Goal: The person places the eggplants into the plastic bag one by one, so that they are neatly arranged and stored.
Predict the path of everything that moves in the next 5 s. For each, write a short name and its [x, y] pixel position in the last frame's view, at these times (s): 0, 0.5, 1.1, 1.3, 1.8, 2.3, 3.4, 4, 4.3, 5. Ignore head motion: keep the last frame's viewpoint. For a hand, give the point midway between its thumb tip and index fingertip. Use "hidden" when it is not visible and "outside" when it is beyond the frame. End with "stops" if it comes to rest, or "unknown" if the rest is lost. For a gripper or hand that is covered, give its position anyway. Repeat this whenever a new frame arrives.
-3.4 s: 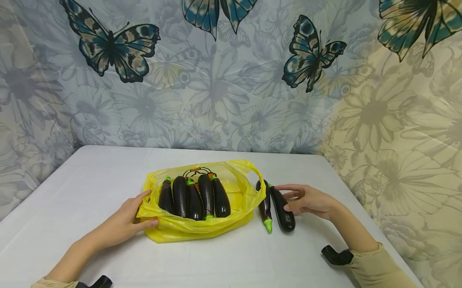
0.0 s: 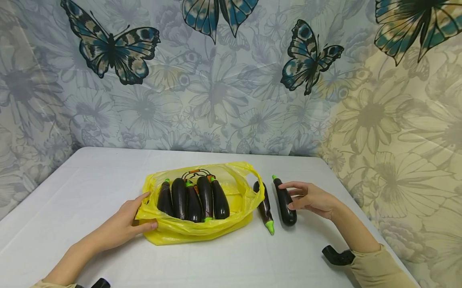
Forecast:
dark purple eggplant with green stem: [284, 202] [286, 189] [246, 195] [232, 195] [229, 193] [232, 195] stops
right hand: [291, 197] [292, 184] [250, 189] [235, 190] [232, 189] [235, 190] [239, 193] [261, 175] [276, 170] [280, 180]

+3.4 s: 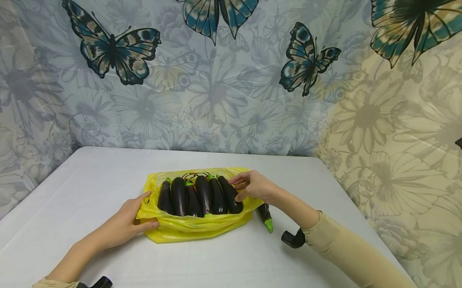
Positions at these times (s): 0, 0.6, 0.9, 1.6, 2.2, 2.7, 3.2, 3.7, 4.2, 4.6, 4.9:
right hand: [239, 192] [260, 175] [274, 170] [279, 179] [276, 185] [272, 186] [269, 187] [269, 191] [269, 192] stops

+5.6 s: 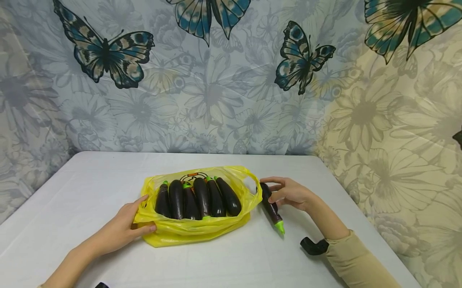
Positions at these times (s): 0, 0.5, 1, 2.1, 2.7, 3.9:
dark purple eggplant with green stem: [271, 206] [273, 197] [275, 189] [231, 207] [198, 196] [189, 191]
left hand: [156, 211] [156, 210] [156, 211] [156, 210] [156, 209] [141, 191]
right hand: [272, 192] [277, 183] [281, 174] [234, 190] [202, 181] [273, 181]

